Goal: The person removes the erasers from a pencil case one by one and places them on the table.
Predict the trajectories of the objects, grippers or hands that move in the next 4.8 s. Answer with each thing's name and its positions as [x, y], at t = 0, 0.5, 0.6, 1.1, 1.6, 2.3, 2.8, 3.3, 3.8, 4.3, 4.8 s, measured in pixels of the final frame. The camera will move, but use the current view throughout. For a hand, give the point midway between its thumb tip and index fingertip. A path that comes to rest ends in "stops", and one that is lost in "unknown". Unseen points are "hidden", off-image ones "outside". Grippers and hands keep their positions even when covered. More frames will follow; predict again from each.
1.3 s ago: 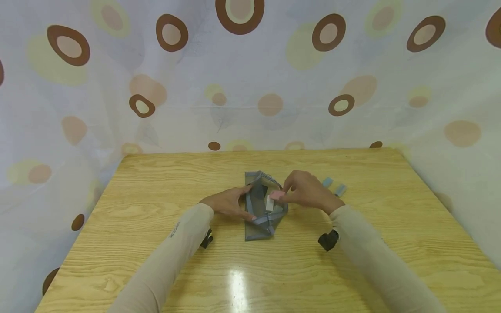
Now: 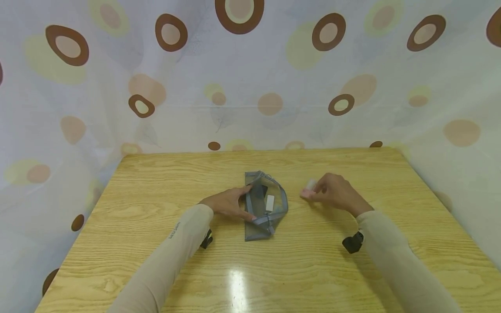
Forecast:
right hand: [312, 196] [316, 201] [316, 201] [318, 203] [318, 202] [309, 190] [292, 187] [280, 194] [277, 200] [276, 202] [276, 204]

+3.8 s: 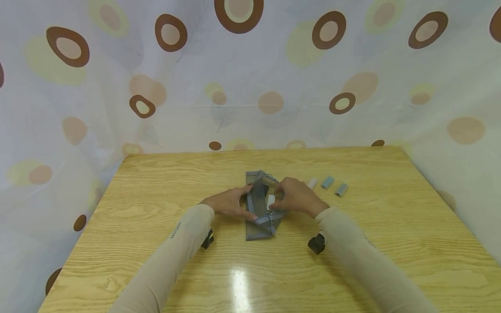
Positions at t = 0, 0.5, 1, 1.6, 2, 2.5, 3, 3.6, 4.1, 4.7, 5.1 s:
white eraser: [271, 202] [271, 201] [271, 201] [270, 201] [271, 200] [270, 200] [271, 198] [277, 192] [297, 185] [319, 188] [325, 193]
right hand: [277, 199] [277, 201] [276, 203] [278, 206] [276, 205] [276, 205] [278, 205] [282, 198] [299, 187] [319, 190] [324, 195]

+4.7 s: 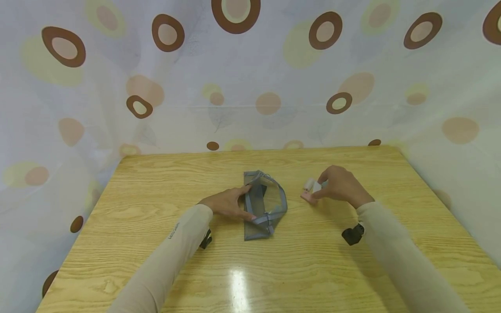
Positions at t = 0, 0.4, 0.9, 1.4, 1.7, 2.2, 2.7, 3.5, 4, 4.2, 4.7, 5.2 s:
white eraser: [316, 188] [322, 192] [323, 195] stops
right hand: [317, 189] [322, 195] [324, 200] [324, 201] [325, 203] [329, 200] [329, 201] [314, 181] [298, 180] [292, 181] [277, 187] [271, 191]

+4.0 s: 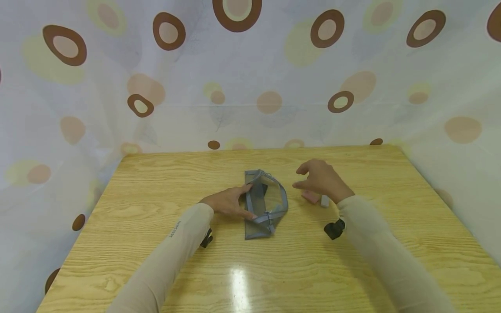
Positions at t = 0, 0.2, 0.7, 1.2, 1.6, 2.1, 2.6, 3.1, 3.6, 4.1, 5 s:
black eraser: [264, 188] [264, 188] [264, 188] [264, 188] [264, 188] [264, 188] [264, 188] [264, 188] [265, 189] [267, 191] [274, 191]
right hand: [300, 179] [293, 180] [278, 186] [272, 190] [272, 191] [272, 195] [274, 196] [271, 192] [272, 192] [275, 195] [282, 192]

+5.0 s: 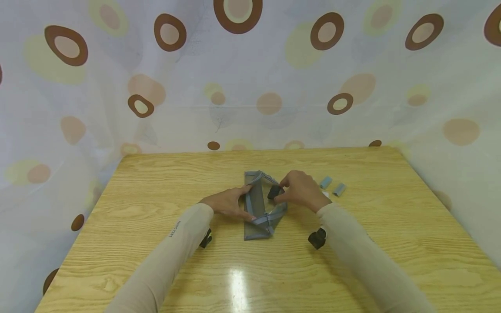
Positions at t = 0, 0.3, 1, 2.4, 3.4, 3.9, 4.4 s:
black eraser: [274, 192] [281, 187] [313, 180] [343, 197] [344, 203] stops
right hand: [282, 193] [288, 189] [320, 182] [347, 197] [349, 206] [350, 206] [349, 198]

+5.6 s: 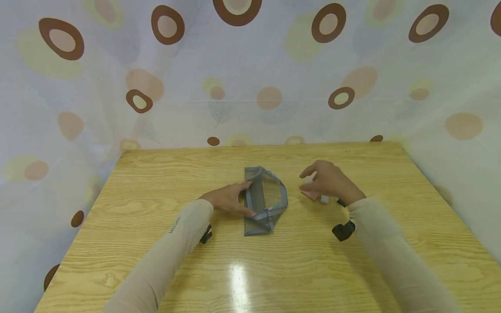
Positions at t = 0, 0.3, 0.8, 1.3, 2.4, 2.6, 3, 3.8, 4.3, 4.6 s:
right hand: [303, 182] [296, 186] [287, 196] [286, 199] [284, 203] stops

